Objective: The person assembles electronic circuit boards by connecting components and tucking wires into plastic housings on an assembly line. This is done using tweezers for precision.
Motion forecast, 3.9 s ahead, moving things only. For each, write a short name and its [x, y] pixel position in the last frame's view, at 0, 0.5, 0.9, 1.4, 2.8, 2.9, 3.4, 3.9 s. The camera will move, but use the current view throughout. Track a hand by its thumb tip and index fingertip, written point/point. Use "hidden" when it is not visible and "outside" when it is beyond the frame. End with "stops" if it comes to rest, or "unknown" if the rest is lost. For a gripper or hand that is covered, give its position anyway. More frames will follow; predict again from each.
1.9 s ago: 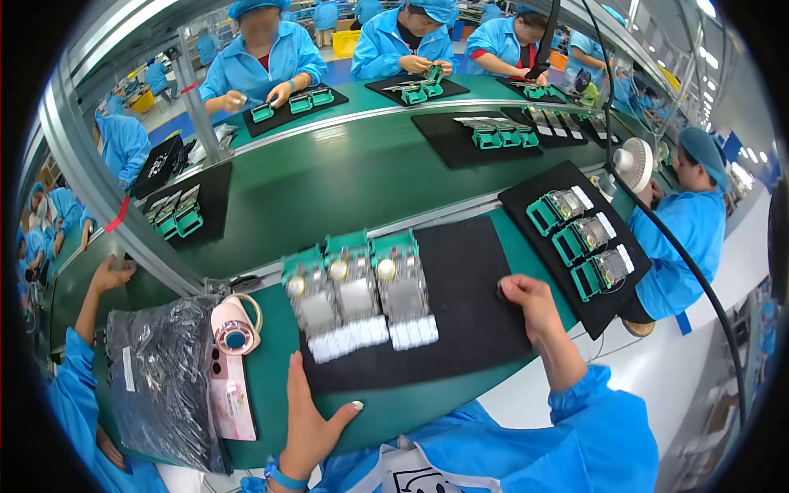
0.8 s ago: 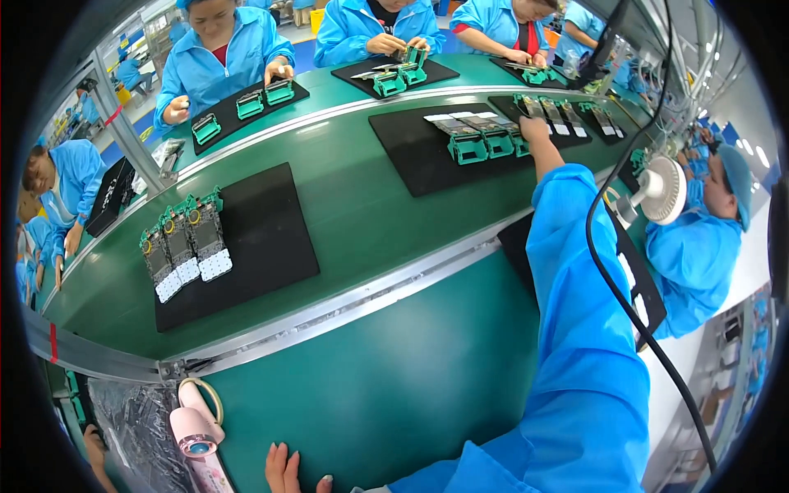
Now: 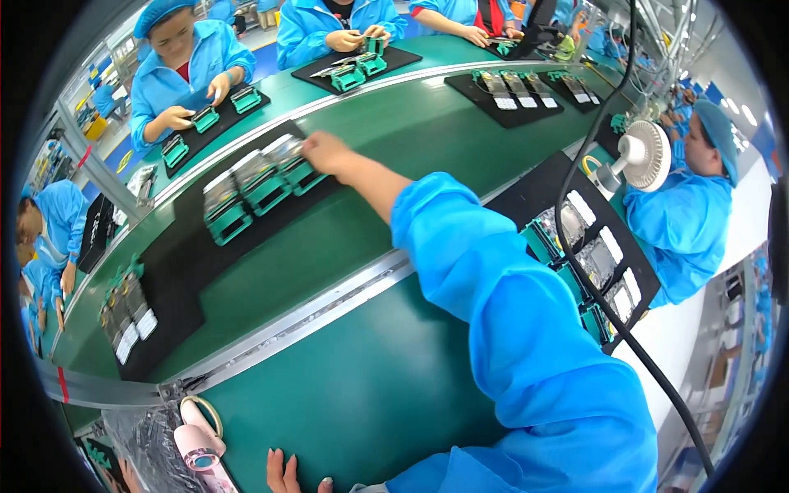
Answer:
black foam tray loaded with circuit boards: [247, 197] [242, 213] stops
black foam tray: [505, 96] [505, 96] [508, 97] [431, 116] [433, 378] stops
circuit board with green housing: [497, 89] [497, 89] [497, 89] [418, 110] [441, 462] [442, 453] [435, 434] [431, 428]
circuit board with green housing: [518, 89] [518, 89] [518, 89] [440, 111] [468, 380] [466, 360] [467, 342] [467, 342]
circuit board with green housing: [540, 90] [540, 90] [540, 90] [472, 113] [517, 302] stops
black tweezers: hidden hidden hidden hidden [477, 413] [487, 394] [477, 424] [477, 423]
left hand: [326, 481]/[294, 459] [336, 478]/[305, 460] [365, 469]/[326, 443] [416, 452]/[369, 430] [407, 459]/[390, 433] [420, 458]/[403, 434] [448, 441]/[437, 449] [448, 440]/[439, 449]
right hand: [299, 147]/[305, 148] [466, 118]/[486, 114] [499, 114]/[501, 113] [423, 137]/[439, 140] [483, 417]/[467, 401] [489, 400]/[480, 372] [472, 428]/[468, 413] [468, 426]/[465, 416]

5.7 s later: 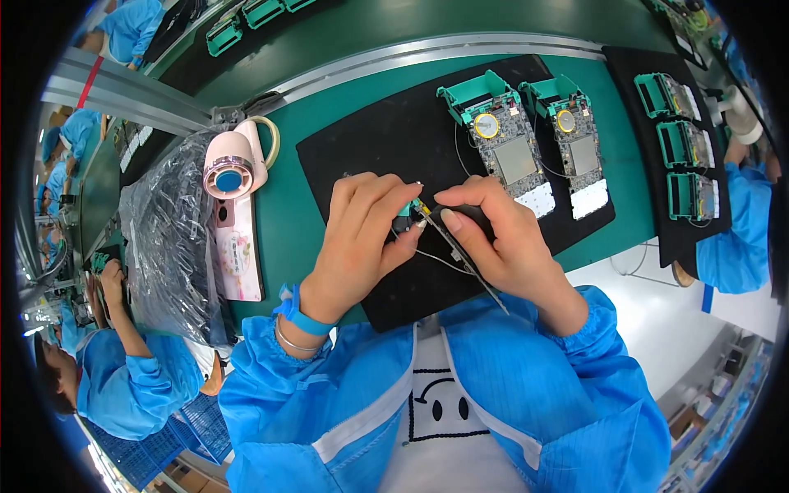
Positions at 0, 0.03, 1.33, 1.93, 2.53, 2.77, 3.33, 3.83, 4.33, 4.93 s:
circuit board with green housing: [441, 232] [441, 230] [435, 239] [425, 220] [424, 229] [423, 227] [428, 224] stops
black tweezers: [464, 216] [463, 214] [467, 237] [462, 234] [461, 249] [455, 254] [460, 240] [461, 245] [457, 275] [457, 270]
left hand: [411, 230]/[418, 188] [411, 230]/[418, 188] [396, 234]/[419, 215] [395, 240]/[412, 190] [400, 255]/[390, 226] [400, 261]/[386, 239] [407, 266]/[417, 269] [409, 260]/[416, 269] [410, 258]/[418, 266] unknown
right hand: [449, 224]/[443, 201] [447, 222]/[441, 199] [456, 241]/[451, 228] [452, 254]/[443, 241] [428, 262]/[436, 247] [426, 267]/[428, 252] [436, 264]/[437, 253] [444, 251]/[444, 239] [440, 267]/[439, 245] [441, 257]/[439, 240]

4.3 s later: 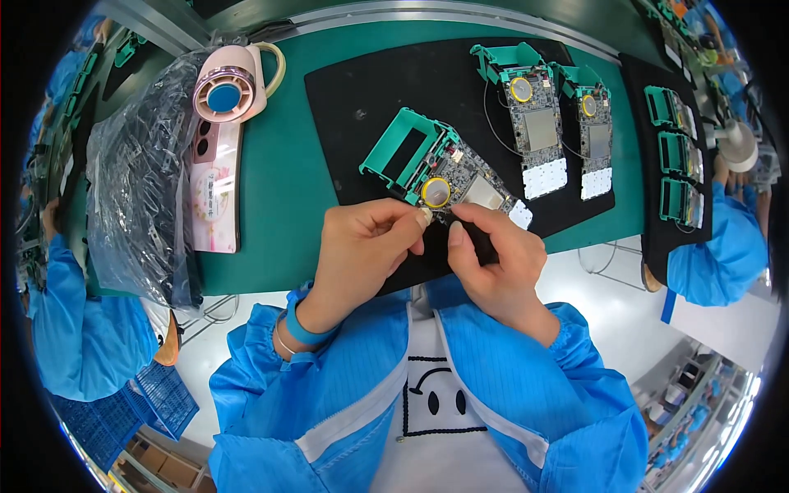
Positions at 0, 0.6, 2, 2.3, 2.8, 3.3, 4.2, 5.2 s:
circuit board with green housing: [452, 181] [453, 180] [452, 182] [455, 181] [442, 172] [443, 173] [411, 170] [380, 159]
black tweezers: [475, 237] [473, 232] [488, 236] [476, 237] [504, 201] [483, 210] [559, 185] hidden
right hand: [454, 226]/[460, 201] [456, 216]/[458, 197] [465, 231]/[476, 218] [457, 225]/[467, 211] [503, 209]/[505, 189] [495, 234]/[478, 223] [551, 182]/[553, 172] [699, 232]/[699, 231]

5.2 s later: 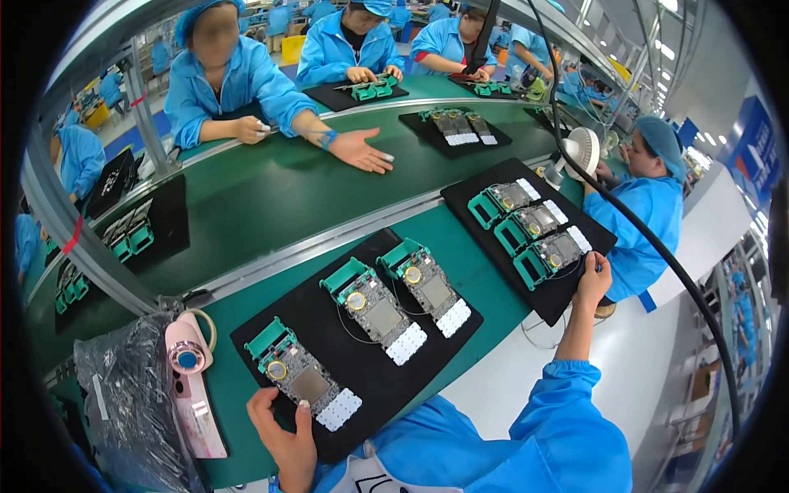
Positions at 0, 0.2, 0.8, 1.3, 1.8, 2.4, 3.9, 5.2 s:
black foam tray loaded with circuit boards: [528, 234] [513, 232] [418, 193] [334, 177] hidden hidden hidden hidden
circuit board with green housing: [302, 376] [303, 375] [304, 372] [297, 377] [260, 385] stops
circuit board with green housing: [375, 311] [375, 311] [375, 311] [375, 311] [362, 339] [351, 356] [355, 372] [376, 385]
black tweezers: hidden hidden hidden [456, 283] [428, 375] [396, 365] [372, 332] [387, 381]
left hand: [302, 411]/[276, 395] [301, 409]/[278, 394] [310, 405]/[293, 401] [298, 408]/[284, 406] [365, 380]/[356, 362] [370, 381]/[362, 385] [346, 389]/[351, 350] [341, 395]/[352, 378]
right hand: [591, 253]/[592, 252] [577, 241]/[579, 239] [495, 194]/[492, 192] [460, 269]/[453, 271] [421, 378]/[419, 374] [392, 370]/[393, 354] [364, 375]/[366, 359] [377, 387]/[370, 370]

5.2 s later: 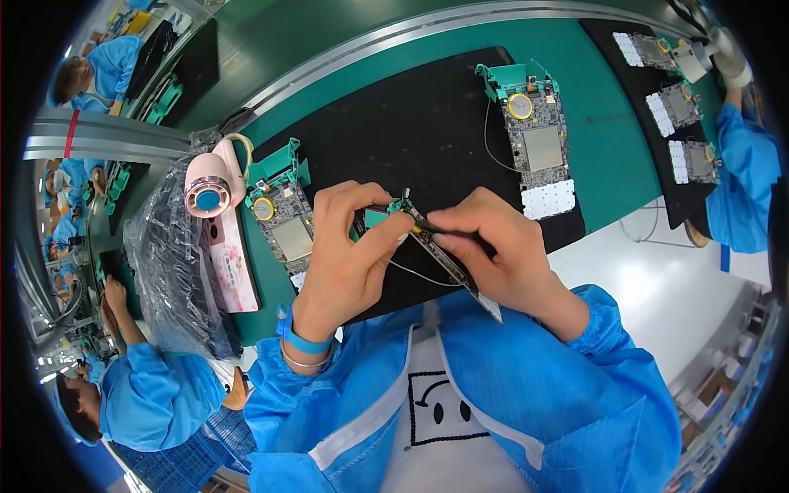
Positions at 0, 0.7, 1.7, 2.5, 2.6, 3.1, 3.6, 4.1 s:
circuit board with green housing: [435, 249] [418, 224] [435, 205] stops
black tweezers: [459, 234] [424, 260] [453, 221] [457, 254] [445, 257] [441, 262] [480, 228] [477, 237]
left hand: [393, 242]/[409, 222] [382, 262]/[391, 195] [397, 258]/[395, 254] [407, 248]/[419, 255] [408, 247]/[420, 254] [410, 248]/[421, 257] [407, 245]/[418, 256] [422, 241]/[423, 268]
right hand: [444, 240]/[437, 215] [439, 284]/[417, 272] [434, 252]/[437, 242] [435, 248]/[431, 230] [432, 249]/[426, 232] [427, 248]/[421, 237] [447, 254]/[453, 242] [459, 255]/[462, 250]

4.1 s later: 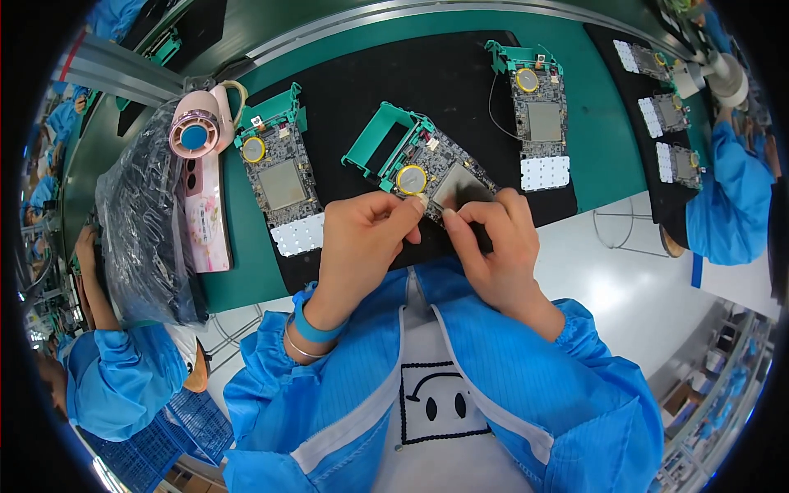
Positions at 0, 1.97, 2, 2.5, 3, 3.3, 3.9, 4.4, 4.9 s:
circuit board with green housing: [436, 170] [426, 163] [425, 163] [428, 162] [427, 157] [383, 159] [336, 170] stops
circuit board with green housing: [539, 115] [539, 115] [539, 115] [539, 115] [539, 115] [539, 115] [472, 146] [461, 154] [470, 141]
black tweezers: [475, 200] [467, 204] [466, 204] [477, 213] [458, 195] [597, 152] [535, 140] [519, 194] hidden
left hand: [418, 199]/[415, 230] [423, 193]/[416, 208] [423, 193]/[415, 208] [422, 199]/[417, 207] [419, 203]/[416, 205] [368, 192]/[354, 180] [457, 211]/[448, 185] [470, 201]/[451, 199] [471, 202]/[460, 195]
right hand: [454, 217]/[460, 211] [458, 206]/[457, 194] [456, 207]/[455, 196] [457, 214]/[454, 199] [437, 194]/[445, 176] [593, 136]/[589, 123] [526, 139]/[524, 130] [506, 186]/[512, 175] [507, 187]/[505, 175]

